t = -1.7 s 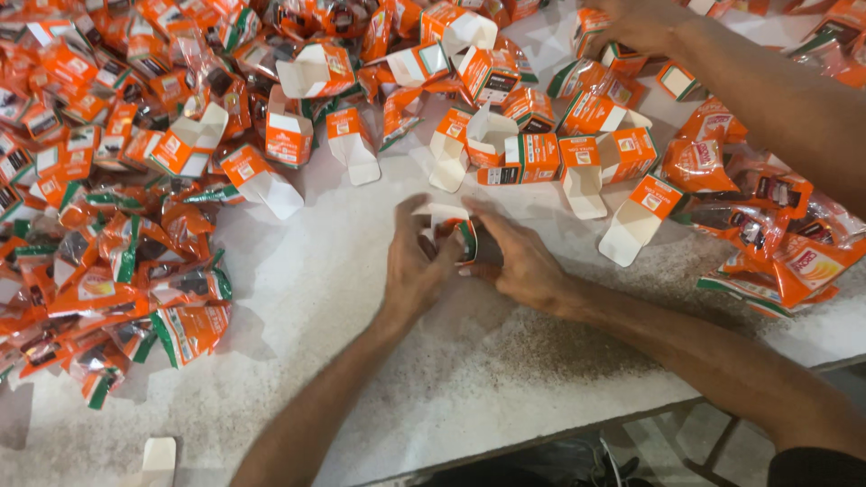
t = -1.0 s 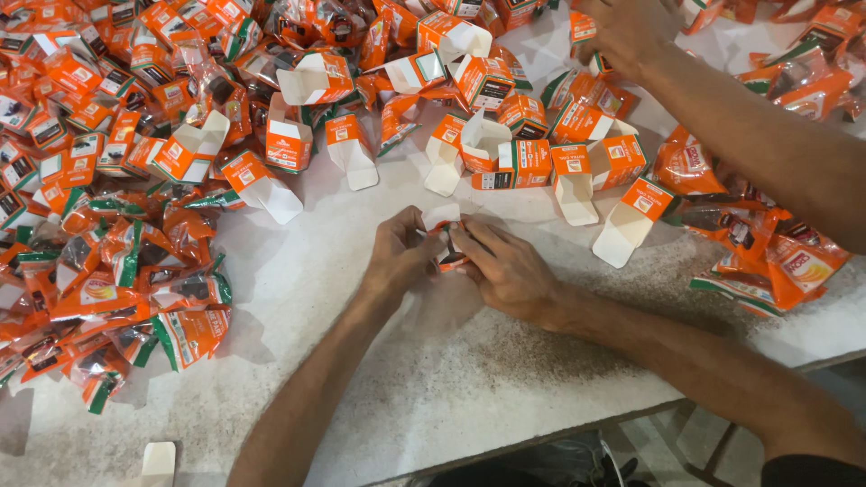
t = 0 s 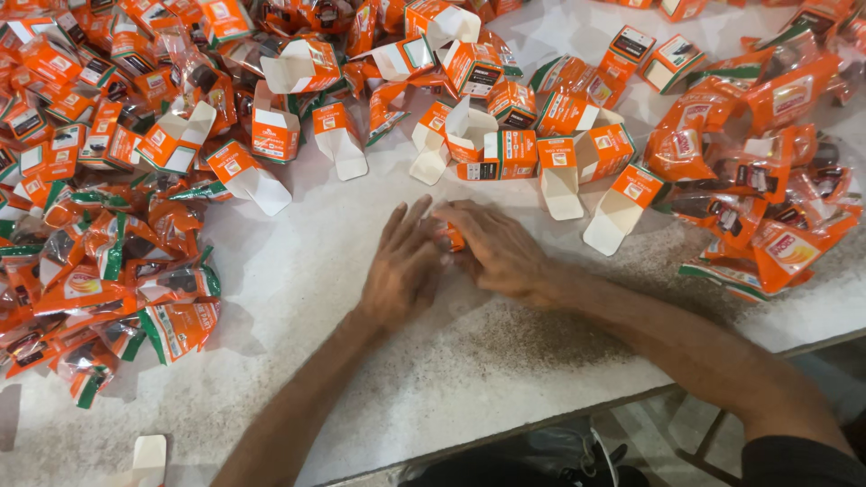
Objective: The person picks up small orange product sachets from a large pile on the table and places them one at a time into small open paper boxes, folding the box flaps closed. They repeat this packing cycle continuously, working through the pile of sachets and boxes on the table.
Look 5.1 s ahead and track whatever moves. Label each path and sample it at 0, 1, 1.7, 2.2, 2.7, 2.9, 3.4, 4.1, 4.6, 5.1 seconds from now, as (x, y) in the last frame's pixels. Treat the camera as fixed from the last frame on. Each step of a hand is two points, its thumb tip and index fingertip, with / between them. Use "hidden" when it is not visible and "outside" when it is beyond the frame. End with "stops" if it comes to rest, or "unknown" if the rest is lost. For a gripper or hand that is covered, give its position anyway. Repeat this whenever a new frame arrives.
small orange paper box: (452, 238) (631, 36) (631, 36) (631, 36) hidden hidden hidden hidden hidden hidden
small orange paper box: (470, 131) (517, 126) (446, 245) (431, 232) (425, 240) (425, 240) (435, 233) (474, 178) (582, 86) (582, 86)
small orange paper box: (432, 142) (432, 142) (432, 142) (432, 142) (432, 142) (432, 142) (432, 142) (432, 142) (460, 201) (434, 235)
small orange paper box: (338, 138) (338, 138) (338, 138) (338, 138) (338, 138) (338, 138) (338, 138) (338, 138) (338, 138) (313, 160)
orange and green sachet: (386, 108) (391, 126) (426, 237) (435, 233) (424, 240) (423, 239) hidden hidden hidden hidden
left hand: (435, 258)/(441, 240) (399, 138)/(399, 106) (421, 256)/(419, 241) (422, 237)/(420, 221) (415, 237)/(416, 234) (411, 229)/(414, 231) (432, 257)/(429, 231) (410, 230)/(405, 206) (421, 200)/(437, 183) (386, 110)/(379, 80)
right hand: (461, 249)/(448, 205) (527, 155)/(543, 117) (456, 251)/(437, 207) (436, 261)/(429, 206) (441, 260)/(424, 221) (440, 260)/(427, 228) (442, 252)/(446, 211) (488, 192)/(479, 153) (451, 228)/(469, 160) (435, 260)/(439, 211)

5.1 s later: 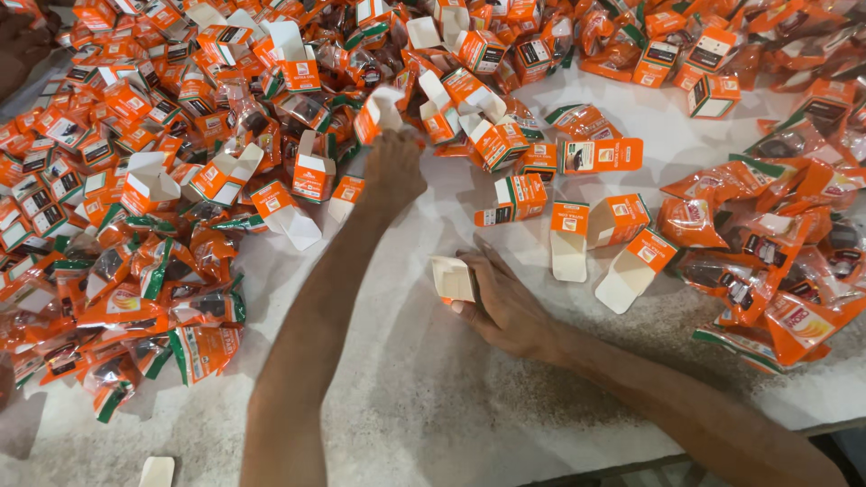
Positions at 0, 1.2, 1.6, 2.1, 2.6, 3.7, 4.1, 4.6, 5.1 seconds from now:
small orange paper box: (455, 281) (445, 271) (450, 274) (457, 276) (455, 271) (670, 133) stops
small orange paper box: (313, 172) (313, 172) (313, 172) (313, 172) (313, 172) (442, 266) (442, 272) stops
small orange paper box: (345, 202) (324, 236) (324, 236) (324, 236) (324, 236) (268, 191) (288, 241) stops
orange and green sachet: (410, 138) (448, 273) (448, 272) hidden hidden hidden hidden hidden hidden
orange and green sachet: hidden hidden hidden hidden hidden (341, 185) (370, 225) (444, 268) (447, 274)
left hand: (416, 161)/(413, 135) (447, 267)/(433, 249) (432, 273)/(439, 264) (454, 297)/(453, 269) (438, 307)/(451, 284) (356, 212)/(337, 151) (377, 241)/(365, 214) (444, 288)/(446, 257) (445, 268)/(426, 241)
right hand: (453, 305)/(460, 259) (458, 304)/(463, 250) (470, 300)/(456, 261) (468, 297)/(472, 257) (473, 300)/(465, 284) (451, 299)/(457, 248) (447, 306)/(454, 253) stops

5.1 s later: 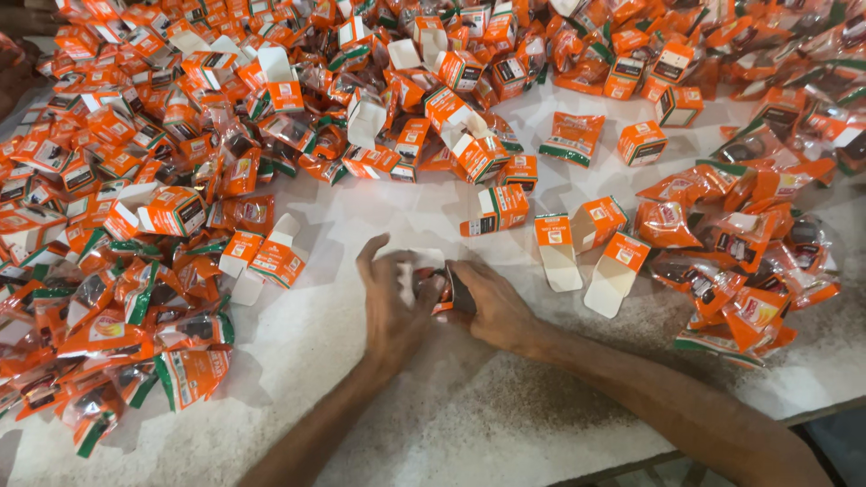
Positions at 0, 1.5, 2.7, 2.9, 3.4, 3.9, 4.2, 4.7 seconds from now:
small orange paper box: (436, 284) (442, 286) (443, 300) (431, 287) (439, 292) (519, 205) (648, 157) (648, 157)
small orange paper box: (499, 208) (499, 208) (499, 208) (499, 208) (499, 208) (499, 208) (513, 191) (467, 319)
orange and green sachet: hidden hidden (437, 160) (437, 160) (437, 160) (437, 160) (437, 160) (463, 169)
left hand: (434, 280)/(414, 255) (435, 302)/(433, 289) (430, 311)/(437, 296) (429, 312)/(431, 296) (423, 321)/(430, 303) (437, 286)/(431, 250) (478, 219)/(481, 203) (447, 183)/(462, 147)
right hand: (443, 317)/(443, 268) (451, 310)/(455, 274) (441, 315)/(440, 285) (445, 313)/(443, 295) (453, 318)/(449, 304) (512, 237)/(510, 219) (512, 239)/(530, 195) (483, 265)/(483, 229)

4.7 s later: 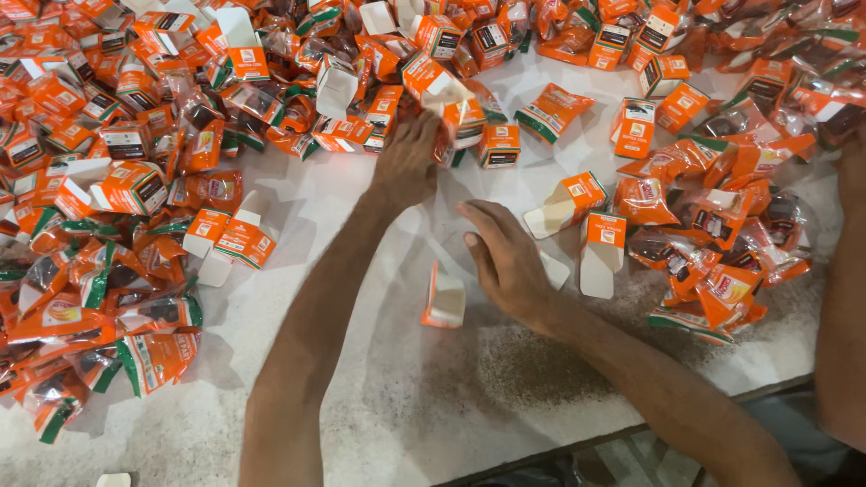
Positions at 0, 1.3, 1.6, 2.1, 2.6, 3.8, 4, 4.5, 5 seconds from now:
small orange paper box: (444, 298) (426, 284) (413, 274) (414, 283) (419, 286) (601, 113) stops
small orange paper box: hidden hidden hidden hidden hidden (445, 208) (407, 263) (406, 256) (412, 259)
orange and green sachet: (441, 142) (418, 283) (410, 278) (408, 286) hidden hidden hidden hidden hidden
left hand: (426, 157)/(440, 119) (423, 292)/(411, 267) (407, 270)/(390, 256) (396, 275)/(405, 272) (421, 305)/(411, 274) (386, 245)/(381, 223) (323, 173)/(303, 128) (332, 188)/(317, 153) (334, 166)/(334, 125)
right hand: (461, 242)/(460, 205) (431, 308)/(428, 250) (427, 308)/(429, 243) (423, 307)/(419, 274) (435, 304)/(433, 268) (464, 234)/(465, 192) (420, 282)/(432, 232) (413, 288)/(417, 222) (417, 287)/(420, 231)

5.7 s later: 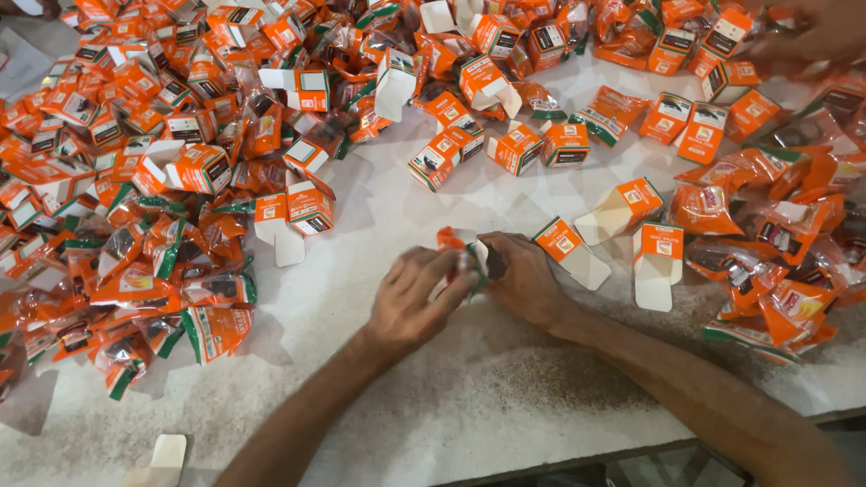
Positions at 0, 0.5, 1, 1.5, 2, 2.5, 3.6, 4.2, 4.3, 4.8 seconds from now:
small orange paper box: (482, 261) (464, 246) (458, 261) (464, 263) (473, 262) hidden (567, 162) stops
small orange paper box: hidden hidden hidden hidden hidden hidden (473, 237) (467, 257) stops
small orange paper box: (570, 250) (570, 250) (570, 250) (570, 250) (570, 250) (628, 228) (609, 236) stops
orange and green sachet: hidden hidden hidden hidden hidden hidden (402, 200) (458, 250) stops
left hand: (446, 286)/(455, 264) (462, 260)/(456, 247) (456, 254)/(450, 248) (449, 265)/(452, 242) (457, 291)/(463, 268) (446, 180)/(418, 142) (410, 209)/(402, 180) (462, 277)/(462, 246) (466, 275)/(460, 245) (465, 269)/(459, 239)
right hand: (468, 286)/(476, 241) (466, 291)/(470, 239) (465, 291)/(463, 250) (464, 291)/(464, 259) (471, 289)/(469, 263) (512, 218)/(543, 167) (474, 265)/(475, 211) (466, 289)/(468, 239) (465, 290)/(464, 239) (469, 282)/(470, 225)

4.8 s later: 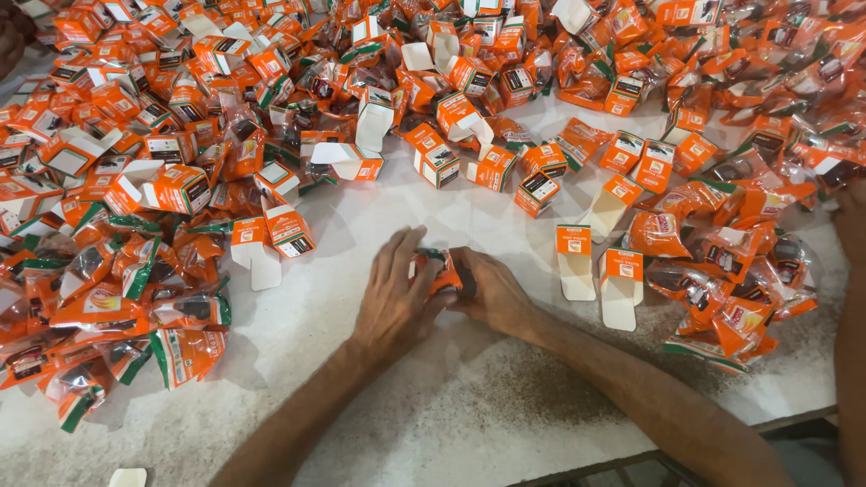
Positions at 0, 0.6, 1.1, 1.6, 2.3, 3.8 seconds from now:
small orange paper box: (444, 276) (452, 296) (440, 275) (436, 281) (439, 280) (557, 163)
small orange paper box: (349, 162) (349, 162) (349, 162) (349, 162) (349, 162) (436, 229)
orange and green sachet: (436, 271) (446, 290) (433, 273) (433, 275) hidden hidden
left hand: (442, 291)/(437, 262) (437, 299)/(433, 285) (443, 296)/(446, 276) (438, 267)/(432, 262) (430, 275)/(430, 253) (404, 206)/(419, 190)
right hand: (445, 304)/(446, 249) (445, 305)/(448, 269) (440, 310)/(440, 253) (440, 306)/(447, 256) (440, 303)/(448, 271) (450, 283)/(465, 219)

